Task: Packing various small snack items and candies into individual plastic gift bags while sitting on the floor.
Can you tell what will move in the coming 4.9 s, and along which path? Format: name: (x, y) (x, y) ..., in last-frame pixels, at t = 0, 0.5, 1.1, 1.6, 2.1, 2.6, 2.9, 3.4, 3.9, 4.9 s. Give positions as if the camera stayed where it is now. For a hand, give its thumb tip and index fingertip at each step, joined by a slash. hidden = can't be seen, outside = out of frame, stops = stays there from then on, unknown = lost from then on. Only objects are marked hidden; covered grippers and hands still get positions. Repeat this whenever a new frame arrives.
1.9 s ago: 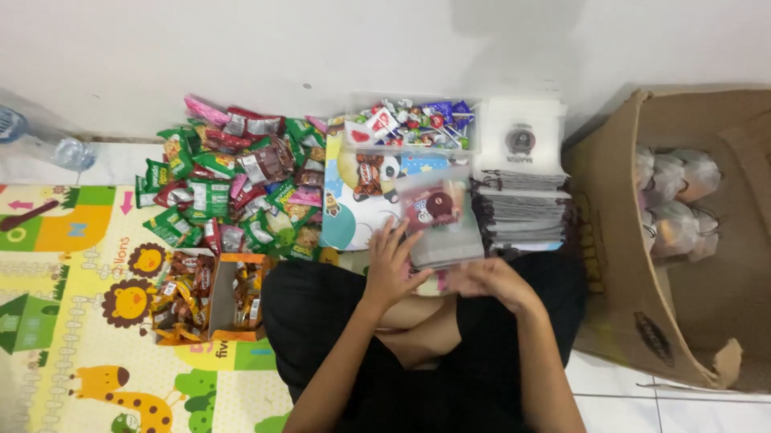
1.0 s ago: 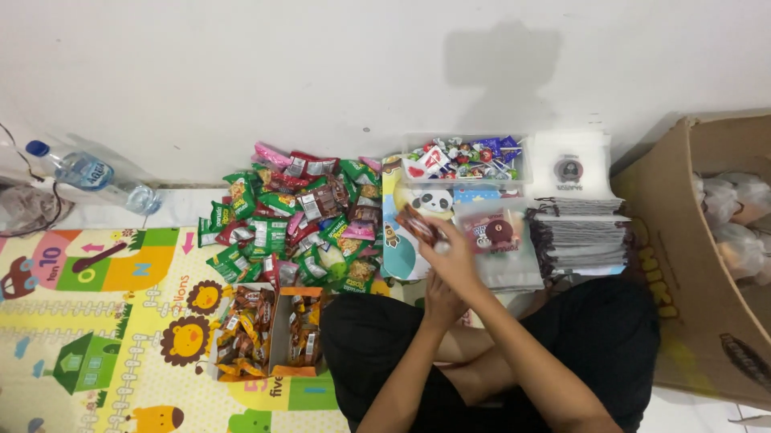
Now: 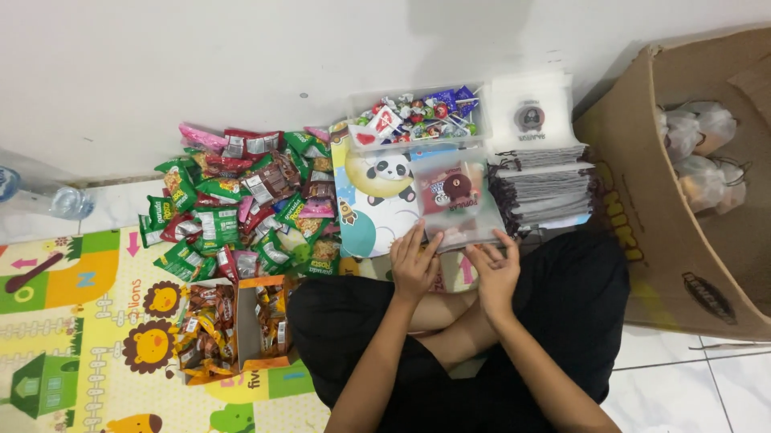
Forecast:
frosted bear-print gift bag with snacks: (457, 200) (455, 199) (454, 196) (458, 193) (461, 187) (444, 207) (422, 223) (417, 225) (415, 222) (409, 226)
small brown snack bar: (467, 238) (453, 223) (451, 214) (459, 208) (462, 207) hidden hidden hidden hidden hidden
left hand: (433, 248)/(443, 233) (433, 249)/(446, 236) (442, 248)/(446, 234) (442, 248)/(445, 233) (431, 242)/(440, 235) (332, 270)/(336, 265) (357, 276)/(348, 263) (427, 278)/(418, 259) (391, 265)/(381, 255) (372, 262)/(376, 260)
right hand: (469, 251)/(497, 230) (462, 237)/(496, 222) (460, 226)/(490, 214) (490, 249)/(507, 224) (511, 222)/(511, 222) (541, 227)/(524, 233) (477, 248)/(479, 224) (460, 231)/(459, 225) (456, 253)/(454, 244) (445, 259)/(444, 254)

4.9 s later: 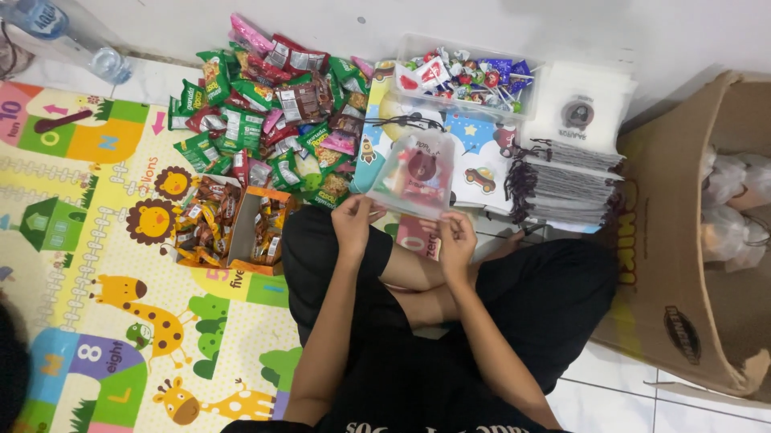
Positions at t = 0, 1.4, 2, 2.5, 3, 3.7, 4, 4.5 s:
frosted bear-print gift bag with snacks: (417, 173) (415, 181) (416, 181) (414, 182) (413, 184) (409, 192) stops
left hand: (370, 197)/(374, 197) (370, 189)/(380, 198) (368, 196)/(360, 190) (383, 201)/(384, 204) (367, 196)/(374, 200) (354, 188)/(357, 188) (330, 183)/(328, 179) (363, 187)/(364, 191)
right hand: (440, 215)/(441, 211) (420, 217)/(412, 224) (434, 223)/(425, 233) (422, 227)/(414, 237) (415, 232)/(404, 237) (406, 237)/(393, 234) (409, 239)/(394, 236) (409, 233)/(396, 234)

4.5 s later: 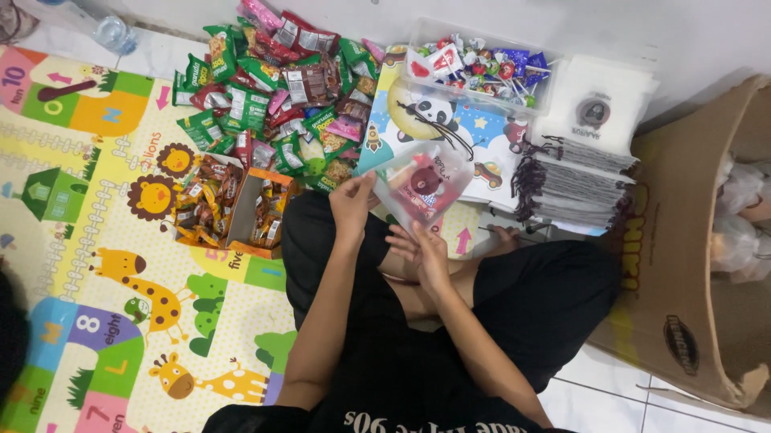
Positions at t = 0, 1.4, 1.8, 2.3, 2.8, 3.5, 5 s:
frosted bear-print gift bag with snacks: (423, 184) (570, 315) outside outside (684, 280) (694, 280) hidden
empty frosted bear-print gift bag: (593, 109) (593, 109) (593, 109) (593, 109) (593, 109) (593, 109) (649, 80)
left hand: (373, 174)/(374, 178) (533, 258)/(539, 262) (486, 159)/(496, 153) (506, 135)/(510, 128) (498, 140)/(506, 129) (482, 148)/(494, 139) (467, 150)/(460, 123)
right hand: (417, 224)/(404, 224) (636, 334)/(620, 361) outside outside (687, 306)/(682, 297) (731, 304)/(735, 304) (693, 140)/(715, 130)

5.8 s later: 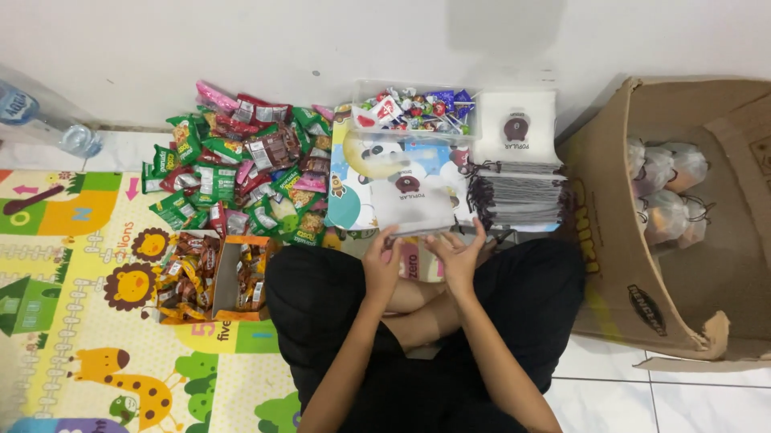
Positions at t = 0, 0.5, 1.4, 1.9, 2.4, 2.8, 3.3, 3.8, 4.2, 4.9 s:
green Garuda Rosta packet: (265, 219) (265, 219) (265, 219) (265, 219) (265, 219) (265, 219) (265, 219) (257, 215) (283, 191) (393, 232)
left hand: (402, 241)/(396, 226) (396, 237)/(394, 225) (388, 225)/(396, 213) (399, 223)/(402, 212) (403, 229)/(396, 212) (402, 230)/(396, 214) (299, 217)/(296, 210) (267, 217)/(260, 222) (280, 203)/(280, 195) (358, 205)/(376, 213)
right hand: (430, 239)/(478, 221) (443, 231)/(446, 223) (457, 233)/(459, 226) (418, 187)/(422, 173) (402, 181)/(416, 162) (404, 181)/(418, 162) (452, 215)/(444, 203) (464, 232)/(459, 223) (431, 242)/(424, 233) (403, 235)/(404, 242)

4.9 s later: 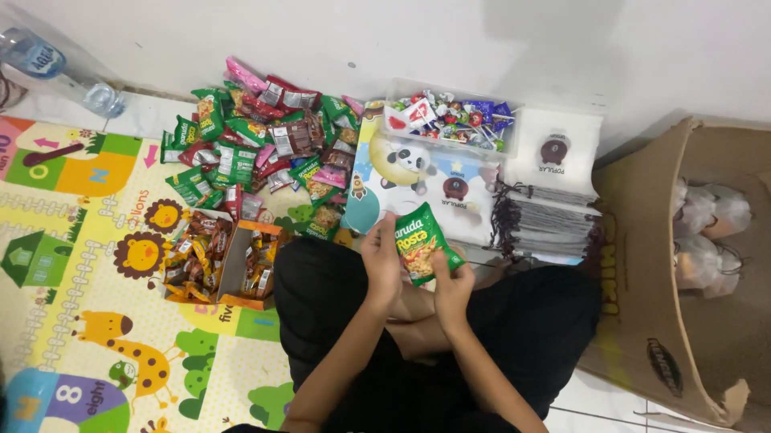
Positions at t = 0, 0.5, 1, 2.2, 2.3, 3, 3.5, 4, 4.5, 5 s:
green Garuda Rosta packet: (420, 245) (418, 254) (451, 239) (421, 280) (419, 279) (371, 203) (368, 211) (371, 204) stops
brown Hello Panda packet: (301, 135) (301, 135) (301, 135) (301, 135) (301, 135) (301, 135) (301, 135) (303, 142) (322, 149) (415, 230)
left hand: (389, 214)/(406, 224) (404, 219)/(407, 218) (373, 209)/(390, 211) (408, 263)/(411, 268) (405, 260)/(407, 263) (359, 193)/(352, 200) (340, 183)/(340, 183) (323, 155)/(310, 156) (310, 177)/(309, 165) (375, 225)/(381, 201)
right hand: (431, 251)/(431, 257) (436, 251)/(432, 269) (498, 238)/(469, 267) (440, 265)/(427, 261) (435, 262)/(423, 260) (371, 214)/(363, 195) (374, 210)/(364, 185) (404, 229)/(397, 217) (430, 241)/(423, 234) (423, 248)/(424, 246)

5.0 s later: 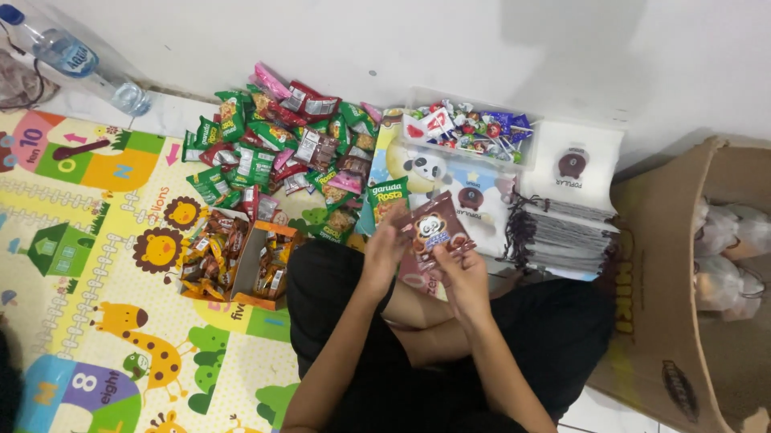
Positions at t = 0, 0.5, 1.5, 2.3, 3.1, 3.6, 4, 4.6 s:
brown Hello Panda packet: (434, 231) (414, 236) (433, 261) (413, 248) (348, 154) (388, 162) (382, 158) (382, 158)
left hand: (396, 224)/(401, 201) (376, 216)/(393, 232) (405, 238)/(416, 263) (420, 260)/(410, 250) (360, 164)/(347, 168) (377, 161)/(375, 177) (321, 201)/(319, 190) (291, 262)/(274, 245)
right hand: (440, 249)/(441, 248) (451, 261)/(456, 228) (446, 254)/(451, 247) (434, 248)/(437, 242) (399, 241)/(389, 215) (384, 245)/(383, 214) (391, 240)/(387, 215) (398, 237)/(393, 212)

